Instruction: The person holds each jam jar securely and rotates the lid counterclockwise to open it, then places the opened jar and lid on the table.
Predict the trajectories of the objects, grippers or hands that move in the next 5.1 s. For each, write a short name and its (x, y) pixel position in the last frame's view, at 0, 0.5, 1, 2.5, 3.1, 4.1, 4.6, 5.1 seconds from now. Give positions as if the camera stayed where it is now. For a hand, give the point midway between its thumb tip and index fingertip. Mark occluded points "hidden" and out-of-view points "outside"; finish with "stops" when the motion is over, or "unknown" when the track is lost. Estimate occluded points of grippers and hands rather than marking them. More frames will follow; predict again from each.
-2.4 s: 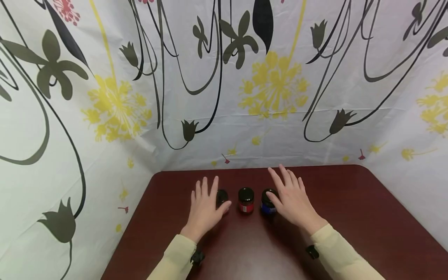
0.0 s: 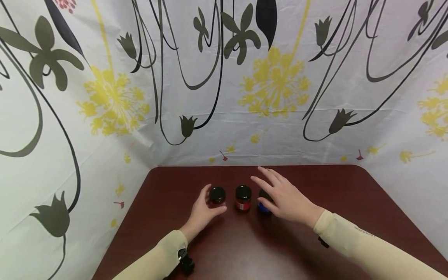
small glass jam jar with pink label: (217, 200) (217, 200) (217, 200) (219, 198) (222, 198) (224, 197) (226, 197) (228, 198)
black jar lid with white inside: (217, 193) (217, 193) (217, 193) (220, 190) (225, 190) (227, 190) (230, 190) (233, 190)
left hand: (222, 196) (224, 199) (224, 201) (227, 197) (229, 198) (231, 198) (233, 197) (234, 198)

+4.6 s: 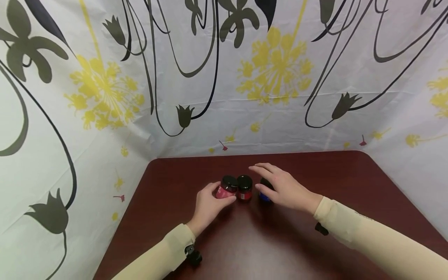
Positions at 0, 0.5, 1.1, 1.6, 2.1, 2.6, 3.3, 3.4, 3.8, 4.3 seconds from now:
small glass jam jar with pink label: (226, 190) (228, 190) (232, 192) (235, 193) (237, 197) (239, 197) (240, 197) (239, 197) (240, 199) (241, 202)
black jar lid with white inside: (230, 183) (232, 182) (237, 185) (240, 187) (243, 191) (246, 191) (246, 191) (246, 191) (247, 193) (248, 195)
left hand: (233, 189) (234, 190) (239, 192) (242, 194) (245, 197) (248, 198) (249, 198) (249, 198) (250, 200) (251, 203)
right hand: (258, 178) (259, 179) (259, 180) (257, 183) (254, 186) (255, 189) (254, 189) (254, 189) (253, 190) (253, 193)

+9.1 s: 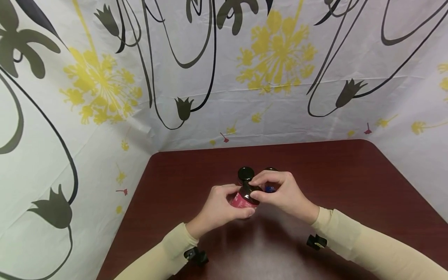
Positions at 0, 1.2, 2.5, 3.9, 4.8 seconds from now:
right hand: (256, 191) (256, 189) (256, 198) (260, 199) (258, 194)

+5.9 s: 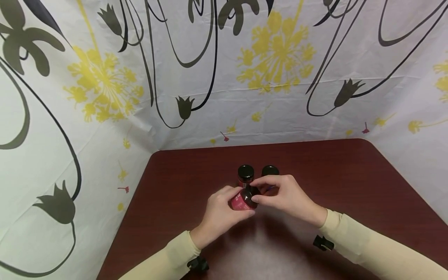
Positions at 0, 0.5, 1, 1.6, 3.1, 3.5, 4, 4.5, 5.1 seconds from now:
small glass jam jar with pink label: (242, 201) (241, 202) (241, 203) (242, 207) (232, 200) (226, 191) (216, 184) (207, 175) (198, 171)
black jar lid with white inside: (251, 196) (251, 198) (250, 199) (254, 201) (266, 196) (268, 198) (271, 203) (278, 207) (285, 211)
left hand: (254, 202) (255, 204) (253, 205) (255, 208) (241, 202) (233, 193) (223, 185) (213, 175) (203, 172)
right hand: (257, 192) (257, 193) (256, 194) (258, 195) (270, 196) (276, 198) (281, 204) (290, 211) (298, 215)

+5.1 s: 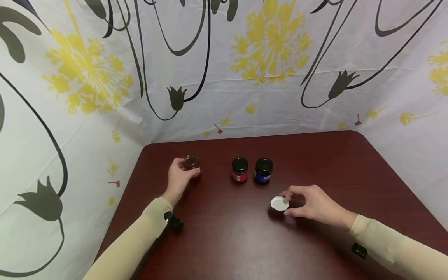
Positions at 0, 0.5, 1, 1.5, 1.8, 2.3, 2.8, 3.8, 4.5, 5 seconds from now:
black jar lid with white inside: (279, 204) (284, 205) (284, 205) (286, 205) (289, 201) (292, 192) (301, 181) (316, 172) (317, 175) (317, 177)
right hand: (291, 208) (295, 209) (295, 209) (298, 210) (300, 207) (303, 197) (311, 186) (325, 177) stops

